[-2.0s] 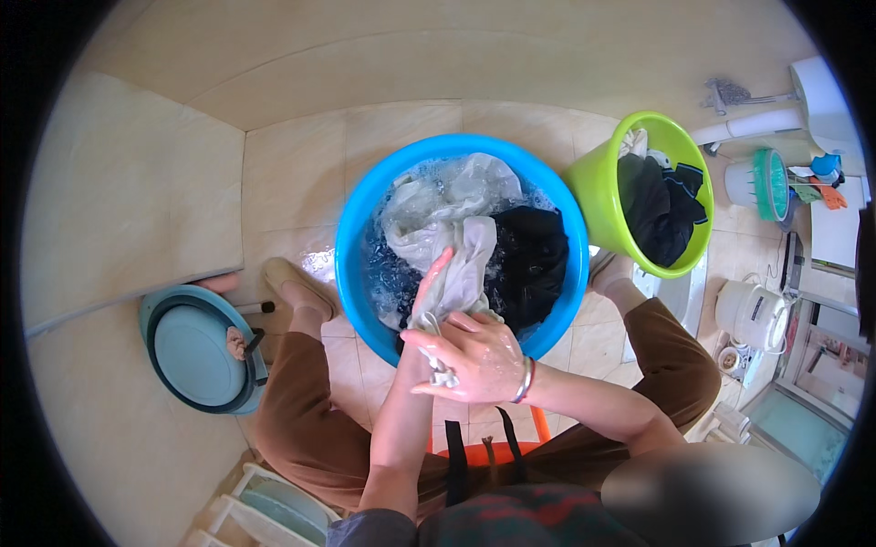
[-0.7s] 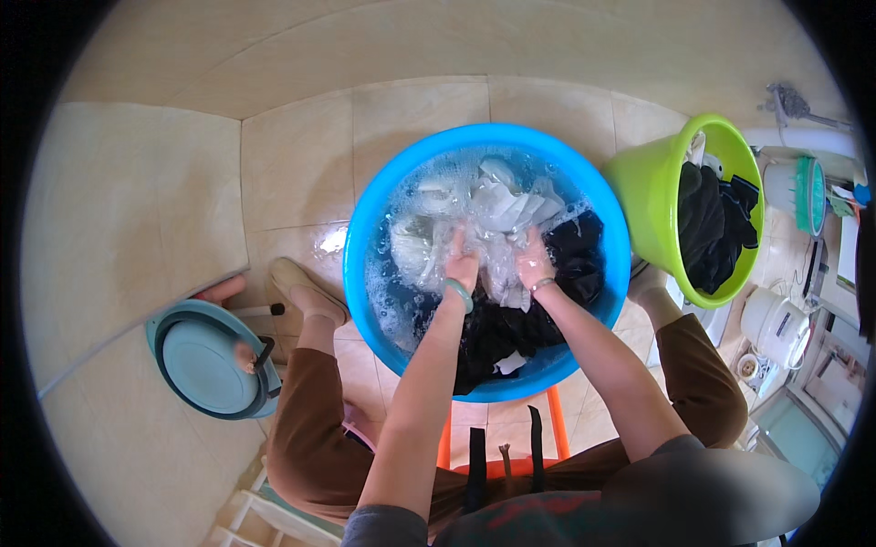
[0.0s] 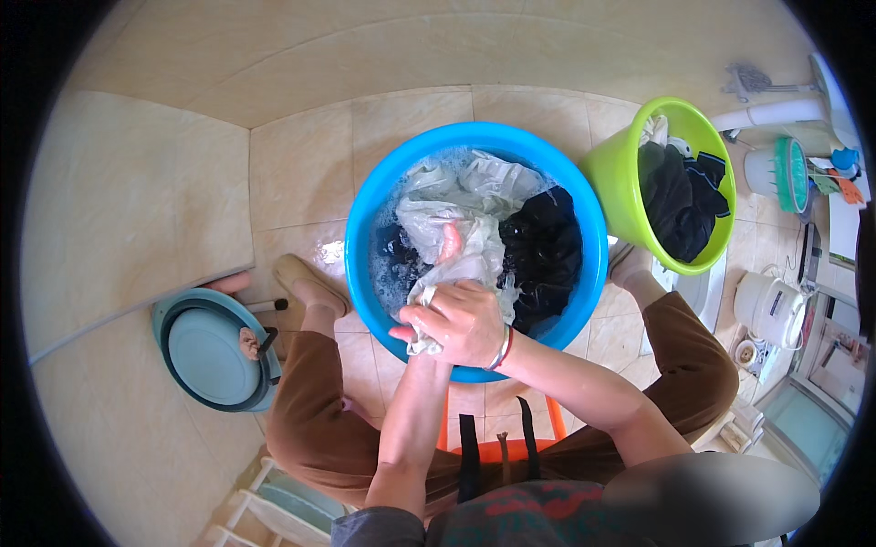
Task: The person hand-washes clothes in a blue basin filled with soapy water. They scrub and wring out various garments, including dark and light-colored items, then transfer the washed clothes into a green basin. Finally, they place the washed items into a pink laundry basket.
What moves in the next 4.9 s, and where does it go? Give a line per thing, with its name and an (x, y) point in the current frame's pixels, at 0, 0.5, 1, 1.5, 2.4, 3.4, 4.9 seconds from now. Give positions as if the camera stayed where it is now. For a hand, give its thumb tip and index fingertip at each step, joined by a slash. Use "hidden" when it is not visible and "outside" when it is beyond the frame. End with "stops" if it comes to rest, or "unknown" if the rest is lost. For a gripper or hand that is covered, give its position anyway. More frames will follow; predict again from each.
white garment: (460, 235) (470, 230) (472, 215) (473, 222) (494, 244) (474, 258) (472, 287)
left hand: (456, 237)/(470, 244) (480, 258)/(478, 252) (544, 309)/(553, 283) (446, 262)/(434, 255) (462, 262)/(459, 247) (436, 271)/(436, 231) (460, 261)/(482, 250)
right hand: (405, 331)/(412, 316) (500, 248)/(503, 253) (474, 274)/(471, 231) (492, 256)/(480, 229) (447, 315)/(456, 308) (516, 224)/(532, 191) (447, 374)/(437, 369)

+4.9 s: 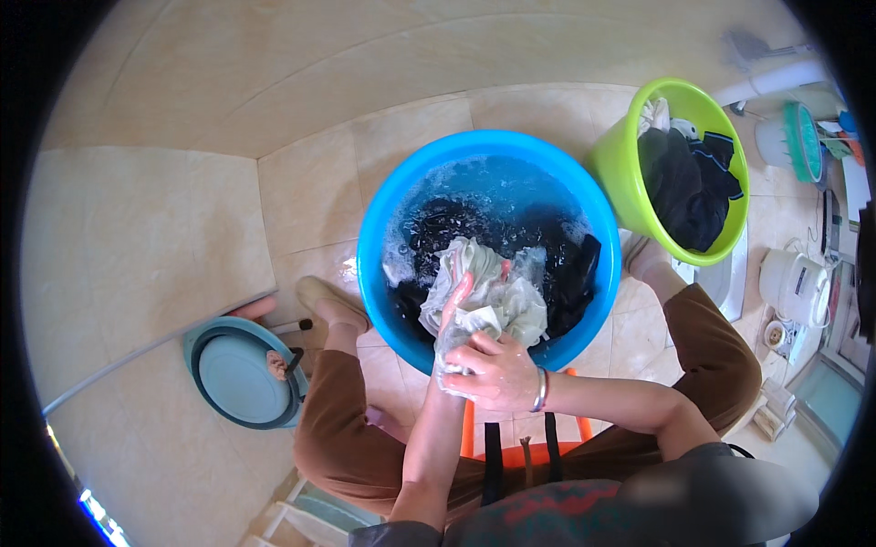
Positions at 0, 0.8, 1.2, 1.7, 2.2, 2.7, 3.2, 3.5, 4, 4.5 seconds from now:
white garment: (482, 298) (470, 297) (476, 281) (470, 268) (473, 292) (467, 286) (474, 279) (472, 277) (474, 289) (455, 288)
left hand: (468, 273)/(490, 260) (459, 270)/(460, 263) (466, 254)/(452, 239) (443, 234)/(469, 224) (447, 262)/(473, 255) (459, 266)/(470, 256) (480, 248)/(468, 235) (469, 230)/(469, 226) (457, 266)/(473, 254) (442, 269)/(460, 258)
right hand: (463, 385)/(452, 381) (492, 252)/(503, 257) (503, 239)/(523, 220) (460, 328)/(456, 312) (433, 367)/(449, 354) (508, 242)/(519, 251) (510, 239)/(537, 221) (505, 249)/(514, 231) (435, 377)/(440, 361) (457, 291)/(472, 288)

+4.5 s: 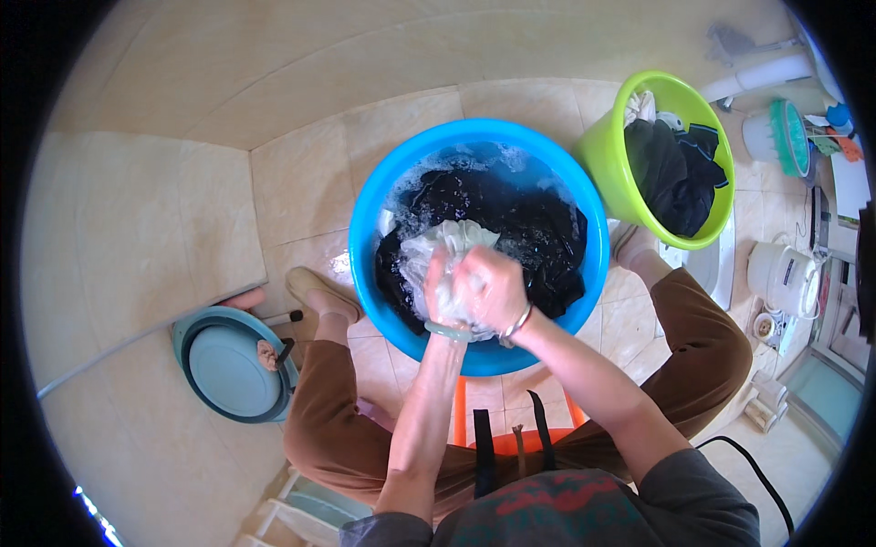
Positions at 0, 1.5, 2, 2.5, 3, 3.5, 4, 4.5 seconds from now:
white garment: (449, 269) (574, 311) (509, 249) (495, 248) (492, 265) (488, 247) (498, 279) (499, 253)
left hand: (437, 252)/(455, 241) (457, 268)/(507, 225) (498, 250)/(491, 246) (496, 258)/(495, 232) (487, 263)/(481, 246) (491, 241)/(488, 231) (434, 204)/(492, 190) (556, 329)/(517, 210)
right hand: (451, 271)/(466, 269) (645, 361)/(631, 166) (554, 267)/(534, 226) (529, 252)/(514, 232) (520, 260)/(519, 252) (524, 251)/(507, 233) (522, 287)/(506, 237) (506, 229)/(511, 116)

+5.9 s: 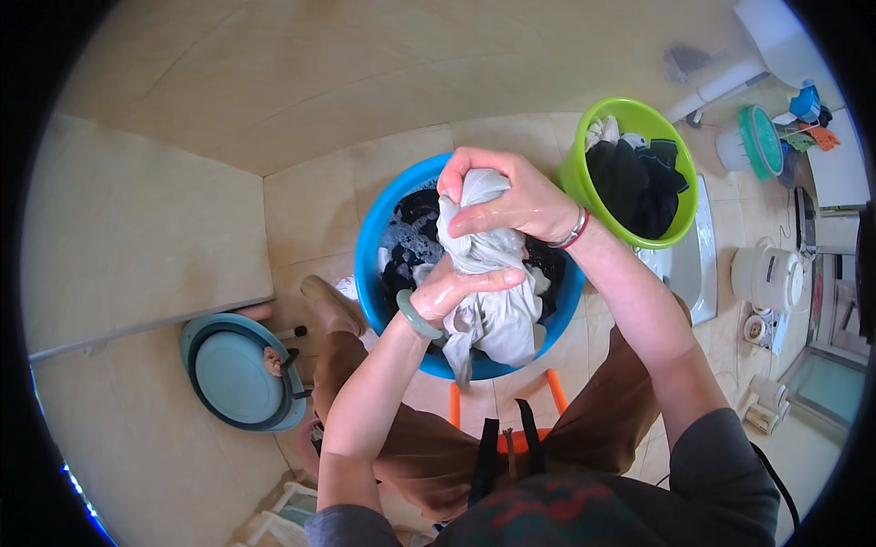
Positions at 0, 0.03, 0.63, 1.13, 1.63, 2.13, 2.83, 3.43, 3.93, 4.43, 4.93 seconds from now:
white garment: (487, 267) (489, 265) (477, 290) (489, 267) (473, 274) (468, 286) (480, 306) (474, 329) (493, 337) (479, 336) (469, 346)
left hand: (516, 279)/(516, 238) (519, 277)/(513, 234) (504, 256)/(494, 244) (506, 279)/(521, 259) (517, 262)/(507, 238) (509, 262)/(496, 249) (437, 304)/(485, 300) (452, 340)/(476, 337) (493, 318)/(502, 314) (465, 279)/(500, 276) (465, 293)/(491, 285)
right hand: (450, 235)/(456, 200) (447, 236)/(454, 202) (443, 225)/(447, 210) (500, 215)/(420, 169) (437, 216)/(432, 212) (441, 216)/(454, 221) (509, 283)/(512, 287) (524, 294)/(487, 290) (471, 274)/(479, 244) (488, 292)/(491, 254) (501, 297)/(500, 244)

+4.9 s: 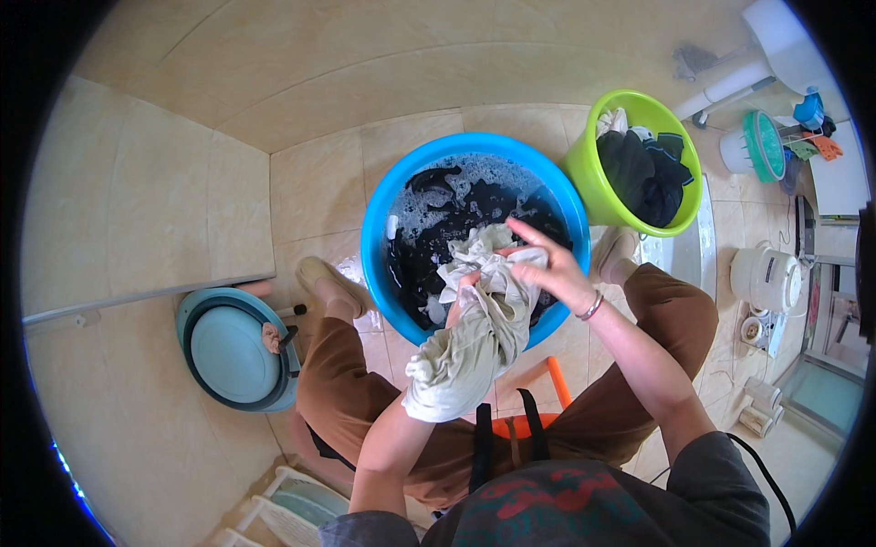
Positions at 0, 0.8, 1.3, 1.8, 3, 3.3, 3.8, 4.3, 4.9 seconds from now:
white garment: (478, 321) (499, 344) (494, 341) (487, 336) (488, 340) (482, 335) (485, 355) (493, 372) (508, 349)
left hand: (475, 267)/(500, 262) (494, 290)/(502, 280) (503, 268)/(498, 256) (496, 271)/(542, 264) (499, 281)/(552, 288) (497, 275)/(548, 275) (513, 306)/(519, 261) (543, 319)/(508, 273) (544, 301)/(493, 266)
right hand: (513, 270)/(513, 219) (494, 268)/(491, 251) (507, 250)/(503, 220) (556, 215)/(502, 195) (535, 231)/(483, 233) (594, 208)/(521, 195) (530, 240)/(502, 209) (479, 257)/(484, 278) (480, 242)/(489, 262)

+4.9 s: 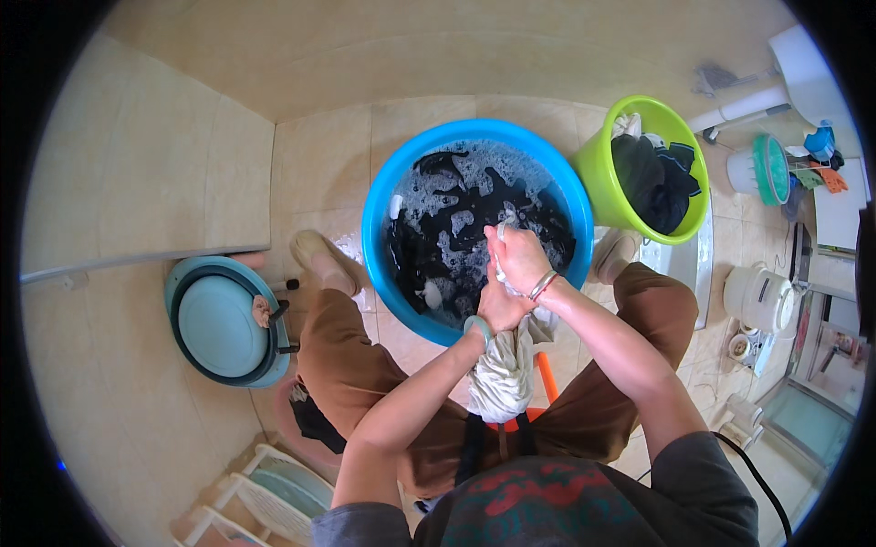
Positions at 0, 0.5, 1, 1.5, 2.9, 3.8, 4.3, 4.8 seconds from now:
white garment: (504, 342) (492, 351) (475, 302) (501, 274) (624, 159) (646, 171) stops
black garment with white trim: (465, 230) (465, 230) (465, 230) (465, 230) (465, 230) (469, 233) (485, 216) (499, 190)
left hand: (544, 296)/(494, 258) (527, 307)/(483, 266) (475, 260)/(504, 252) (527, 212)/(545, 206) (630, 198)/(604, 161) (431, 231)/(421, 237) (465, 217)/(461, 228) (381, 165)/(383, 179)
right hand: (486, 231)/(492, 253) (546, 178)/(533, 185) (534, 227)/(519, 216) (564, 213)/(544, 207) (652, 210)/(649, 207) (465, 243)/(459, 223) (462, 284)/(464, 218) (528, 217)/(530, 192)

